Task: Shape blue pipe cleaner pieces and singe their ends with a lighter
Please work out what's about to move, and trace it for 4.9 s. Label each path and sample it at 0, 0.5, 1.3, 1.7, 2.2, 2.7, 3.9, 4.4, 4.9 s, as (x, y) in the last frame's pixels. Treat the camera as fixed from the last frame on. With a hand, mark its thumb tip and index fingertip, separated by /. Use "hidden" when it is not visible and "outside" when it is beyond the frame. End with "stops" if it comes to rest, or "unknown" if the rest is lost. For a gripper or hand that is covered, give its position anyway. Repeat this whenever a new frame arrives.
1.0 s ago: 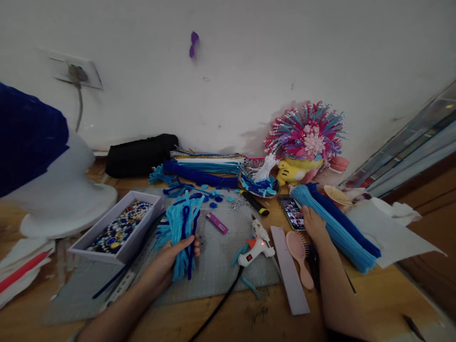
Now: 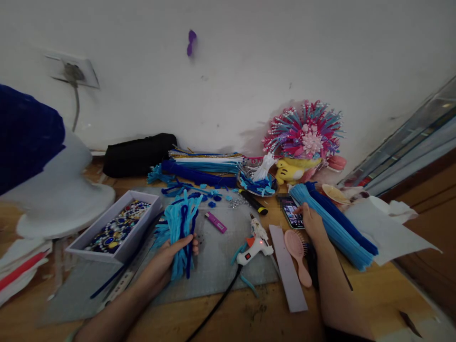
right hand: (303, 203)/(293, 215) (304, 202)/(295, 217) (314, 215)/(302, 224) (311, 215)/(300, 224) (311, 214)/(299, 225) (312, 214)/(301, 225) (281, 277)/(275, 276) unknown

